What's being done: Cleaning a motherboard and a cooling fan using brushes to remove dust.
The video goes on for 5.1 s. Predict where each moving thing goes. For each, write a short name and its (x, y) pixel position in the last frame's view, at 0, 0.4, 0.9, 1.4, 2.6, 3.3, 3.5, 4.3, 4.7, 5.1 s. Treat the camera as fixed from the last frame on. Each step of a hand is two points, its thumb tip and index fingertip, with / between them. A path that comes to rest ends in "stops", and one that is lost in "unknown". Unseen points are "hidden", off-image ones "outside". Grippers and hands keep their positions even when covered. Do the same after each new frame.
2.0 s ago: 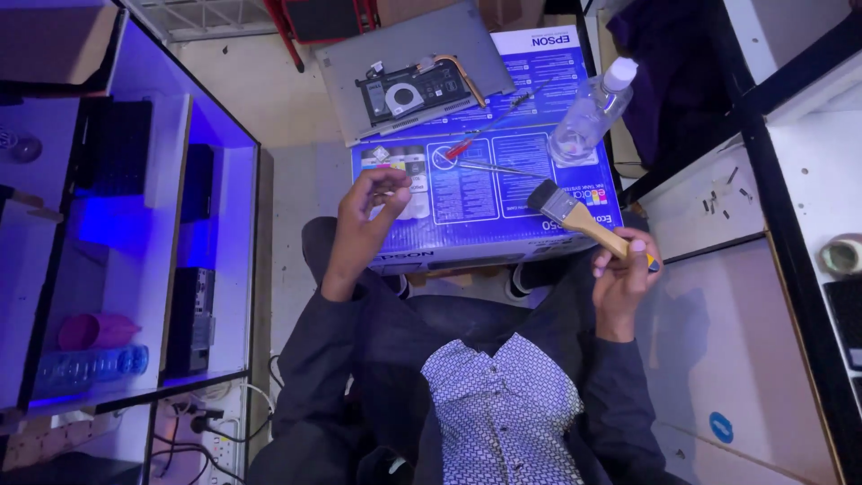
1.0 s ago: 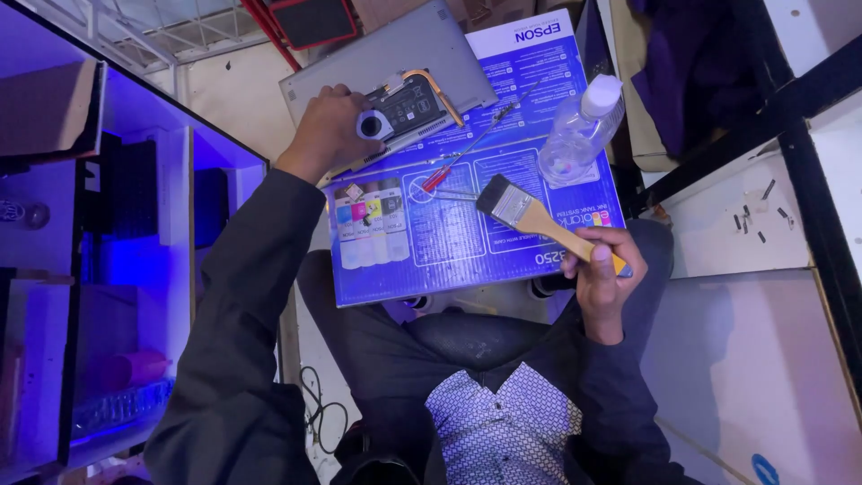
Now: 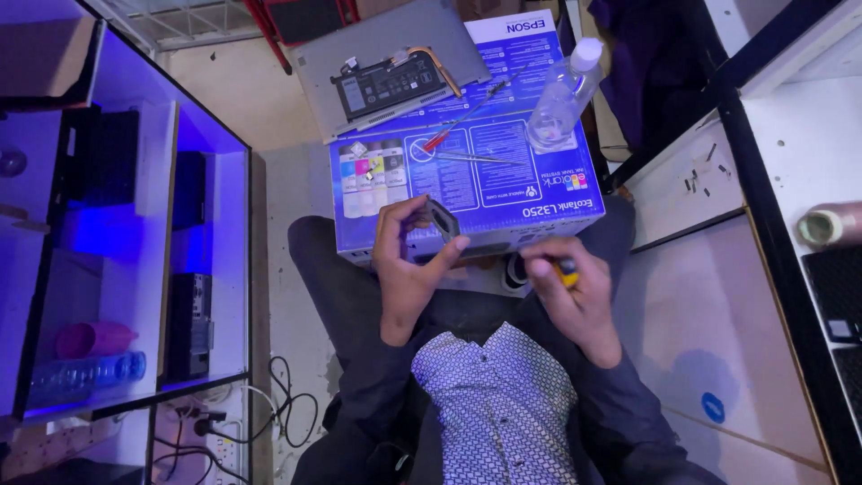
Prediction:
wooden paintbrush with yellow tip: (560, 271) (515, 243) (497, 288) (539, 275) (534, 247) (535, 285) (530, 271) (519, 279) (521, 281) (496, 280)
small silver laptop cooling fan: (439, 221) (464, 231) (460, 235) (440, 230) (453, 232) (445, 241) (445, 240) (441, 229) (439, 228) (436, 223)
left hand: (466, 241)/(422, 198) (475, 268)/(441, 201) (456, 285)/(464, 208) (429, 259)/(456, 205) (450, 257)/(466, 205) (438, 274)/(460, 218) (437, 273)/(459, 219) (421, 264)/(455, 218) (423, 261)/(455, 218) (419, 250)/(452, 214)
right hand: (537, 260)/(530, 256) (488, 228)/(490, 234) (480, 229)/(478, 237) (569, 218)/(538, 228) (583, 250)/(575, 244) (566, 281)/(565, 272) (587, 307)/(574, 284) (564, 340)/(562, 309) (549, 338)/(554, 308) (534, 311)/(519, 293)

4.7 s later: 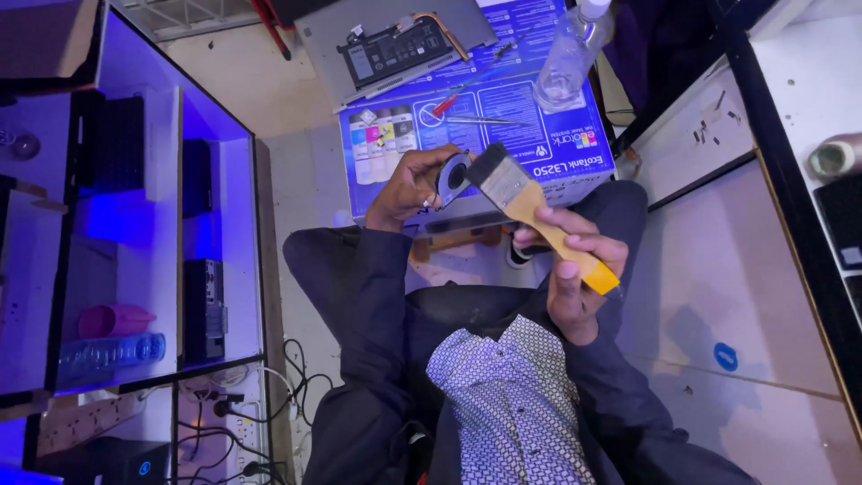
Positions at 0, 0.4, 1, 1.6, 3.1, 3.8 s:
wooden paintbrush with yellow tip: (539, 216) (513, 219) (526, 234) (527, 218) (520, 228) (504, 204)
left hand: (441, 207)/(470, 167) (437, 193)/(467, 161) (436, 192)/(469, 163) (435, 195)/(468, 164) (433, 186)/(466, 162) (433, 186)/(466, 166)
right hand: (568, 266)/(571, 241) (552, 246)/(536, 231) (575, 244)/(552, 229) (570, 256)/(552, 233) (560, 248)/(553, 234) (555, 240)/(542, 227)

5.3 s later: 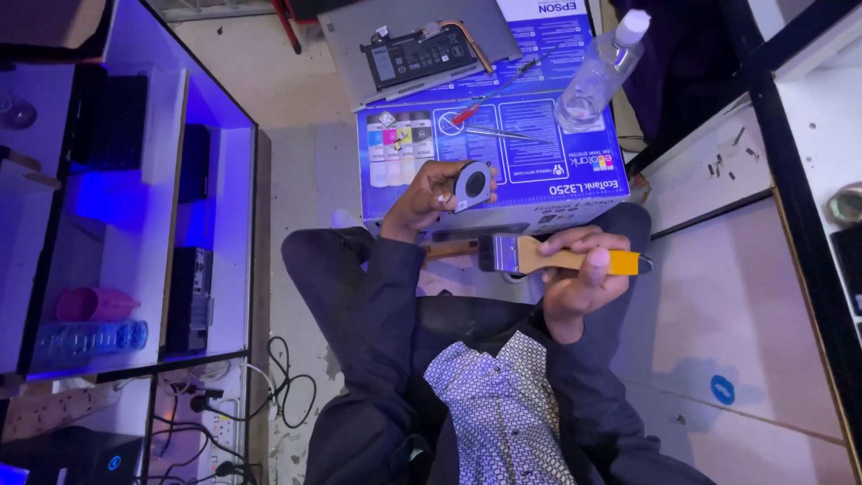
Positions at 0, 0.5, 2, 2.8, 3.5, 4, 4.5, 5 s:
wooden paintbrush with yellow tip: (552, 257) (558, 220) (557, 211) (550, 211) (550, 207) (552, 204) (554, 225) (554, 251)
left hand: (456, 205)/(491, 174) (455, 202)/(487, 173) (462, 207)/(491, 180) (461, 201)/(488, 178) (454, 201)/(473, 189) (457, 199)/(480, 185) (462, 199)/(491, 181) (460, 202)/(492, 178)
right hand: (605, 250)/(579, 250) (607, 247)/(599, 231) (608, 242)/(596, 219) (606, 238)/(590, 216) (611, 218)/(588, 200) (612, 215)/(590, 197) (620, 231)/(593, 213) (601, 235)/(576, 219)

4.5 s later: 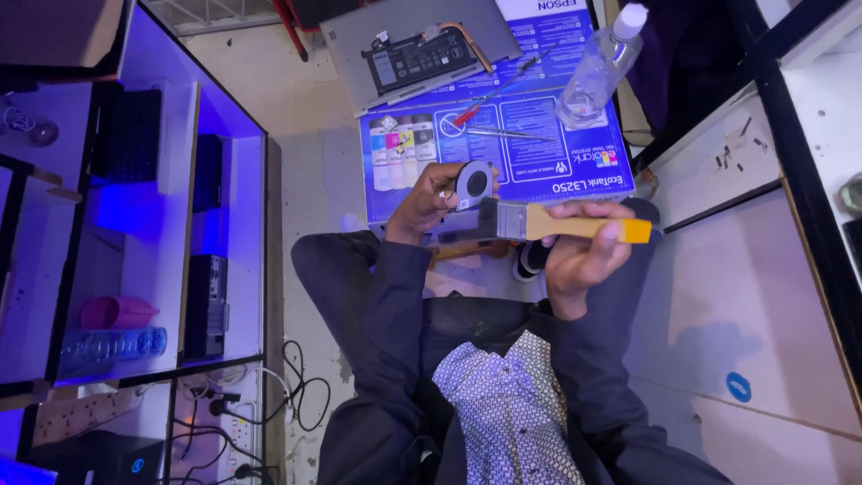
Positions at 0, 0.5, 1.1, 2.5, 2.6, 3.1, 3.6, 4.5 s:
wooden paintbrush with yellow tip: (555, 224) (554, 249) (563, 239) (550, 211) (549, 204) (555, 209) (545, 213) (537, 244)
right hand: (621, 229)/(594, 210) (601, 232)/(576, 217) (602, 224)/(582, 209) (586, 225)/(587, 209) (579, 225)/(585, 208) (590, 229)/(585, 219) (577, 234)/(577, 230) (589, 234)/(566, 244)

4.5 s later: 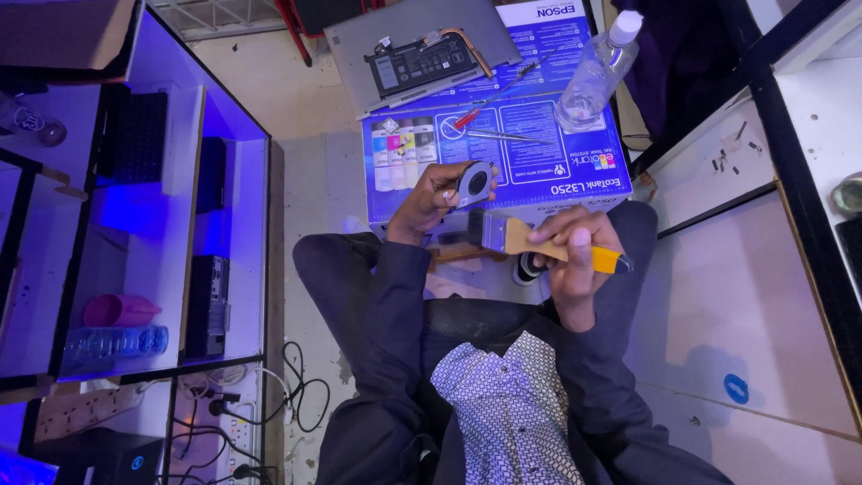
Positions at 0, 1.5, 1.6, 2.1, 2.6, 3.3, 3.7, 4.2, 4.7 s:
wooden paintbrush with yellow tip: (536, 241) (532, 220) (538, 236) (529, 223) (555, 228) (523, 233) (545, 223) (557, 223) (558, 232)
small silver laptop cooling fan: (475, 183) (472, 182) (475, 183) (472, 184) (467, 167) (466, 170) (474, 173) (472, 182) (476, 184)
left hand: (459, 200)/(488, 185) (460, 196)/(488, 180) (461, 195)/(489, 181) (461, 195)/(486, 183) (448, 183)/(480, 153) (445, 184)/(476, 154) (467, 177)/(478, 155) (461, 200)/(476, 163) (467, 207)/(486, 167)
right hand: (587, 231)/(564, 242) (586, 229)/(560, 231) (586, 229)/(560, 235) (580, 233)/(556, 235) (611, 234)/(582, 237) (538, 263)/(540, 250) (553, 249)/(556, 242) (568, 256)/(574, 250) (563, 261)/(569, 260)

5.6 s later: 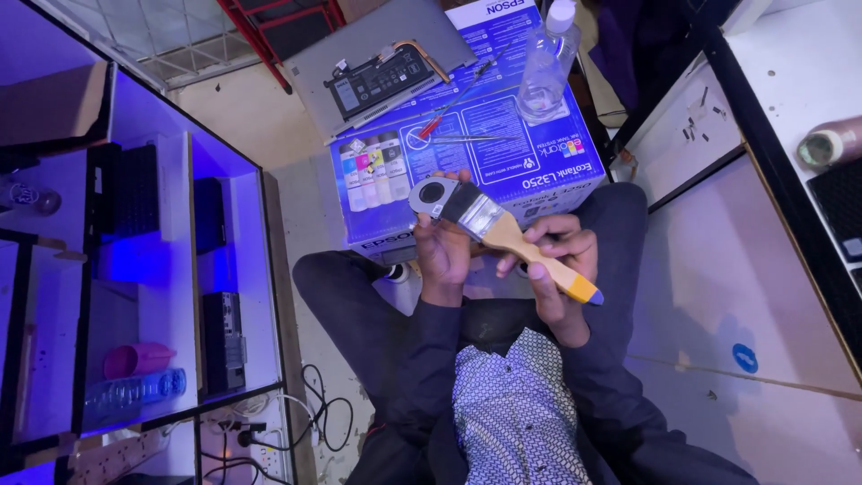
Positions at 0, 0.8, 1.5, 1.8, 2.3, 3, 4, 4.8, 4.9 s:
wooden paintbrush with yellow tip: (515, 241) (528, 232) (528, 233) (588, 199) (536, 247) (527, 235) (534, 229) (591, 216) (601, 223)
small silver laptop cooling fan: (432, 194) (440, 199) (441, 205) (438, 204) (438, 204) (444, 205) (449, 202) (465, 213) (472, 215)
left hand: (423, 217)/(438, 173) (431, 226)/(445, 180) (432, 226)/(443, 184) (428, 237)/(445, 186) (429, 234)/(445, 180) (439, 229)/(450, 182) (443, 231)/(457, 184) (471, 248)/(463, 190) (484, 247)/(462, 194)
right hand: (538, 262)/(552, 251) (552, 255)/(560, 244) (550, 255)/(551, 244) (561, 237)/(567, 241) (558, 283)/(559, 275) (549, 275)/(549, 267) (557, 270)/(553, 264) (617, 241)/(623, 233) (637, 240)/(637, 229)

